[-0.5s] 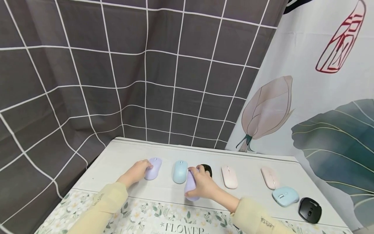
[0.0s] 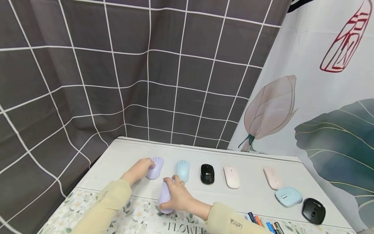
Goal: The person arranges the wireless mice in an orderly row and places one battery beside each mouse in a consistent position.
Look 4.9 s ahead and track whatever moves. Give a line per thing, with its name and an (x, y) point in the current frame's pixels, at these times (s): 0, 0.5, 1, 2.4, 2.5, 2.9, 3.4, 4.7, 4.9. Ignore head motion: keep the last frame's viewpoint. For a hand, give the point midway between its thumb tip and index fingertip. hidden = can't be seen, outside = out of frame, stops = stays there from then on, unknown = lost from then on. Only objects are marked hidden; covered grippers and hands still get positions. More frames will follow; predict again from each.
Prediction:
lavender wireless mouse: (166, 197) (147, 200) (141, 203) stops
left hand: (155, 168) (154, 169) (152, 169) (153, 169) (153, 169) (153, 171) (150, 189) (146, 207) (146, 207)
right hand: (163, 195) (144, 197) (137, 200) (158, 188) (167, 184) (207, 173) (256, 180) (291, 199) (291, 199)

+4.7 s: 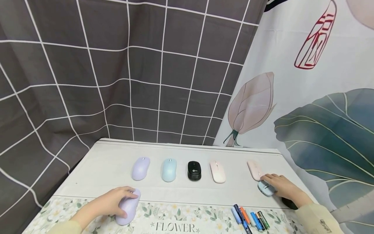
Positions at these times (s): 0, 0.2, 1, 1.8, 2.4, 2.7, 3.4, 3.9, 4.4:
light blue wireless mouse: (268, 187) (268, 187) (265, 182) (253, 176) (247, 177) (245, 177) (226, 182) (206, 185) (191, 193)
right hand: (272, 189) (272, 189) (268, 185) (253, 177) (246, 173) (243, 170) (225, 171) (205, 175) (187, 182)

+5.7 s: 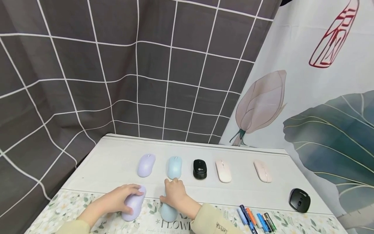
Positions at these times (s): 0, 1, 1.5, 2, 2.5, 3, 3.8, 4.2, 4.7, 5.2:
pale pink wireless mouse: (262, 171) (262, 171) (262, 171) (262, 173) (262, 174) (263, 173) (263, 173) (263, 171) (263, 164) (261, 159)
left hand: (139, 206) (139, 206) (140, 207) (166, 197) (177, 206) stops
right hand: (165, 193) (170, 190) (209, 177) (250, 169) (264, 172) (266, 172) (265, 171) (268, 172) (267, 166) (264, 160)

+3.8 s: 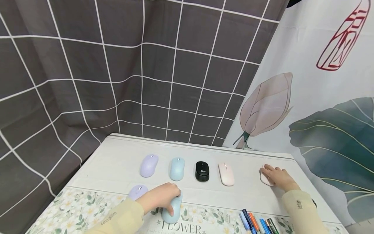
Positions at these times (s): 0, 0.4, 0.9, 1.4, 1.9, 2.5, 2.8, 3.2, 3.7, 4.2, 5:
pale pink wireless mouse: (266, 177) (267, 175) (267, 168) (265, 163) (268, 168) (255, 173) (245, 178) (231, 184) (213, 199) (203, 206) (204, 209)
right hand: (269, 175) (272, 176) (271, 170) (269, 164) (269, 159) (255, 163) (243, 167) (229, 171) (207, 183) (198, 189) (199, 192)

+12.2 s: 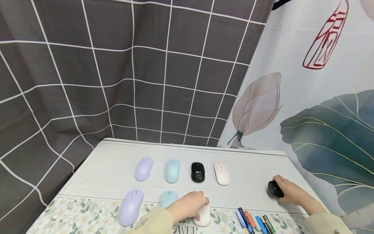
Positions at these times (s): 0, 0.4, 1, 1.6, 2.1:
black wireless mouse: (276, 189) (264, 183) (251, 181) (238, 192) (229, 206)
right hand: (279, 192) (263, 183) (248, 177) (234, 186) (223, 199)

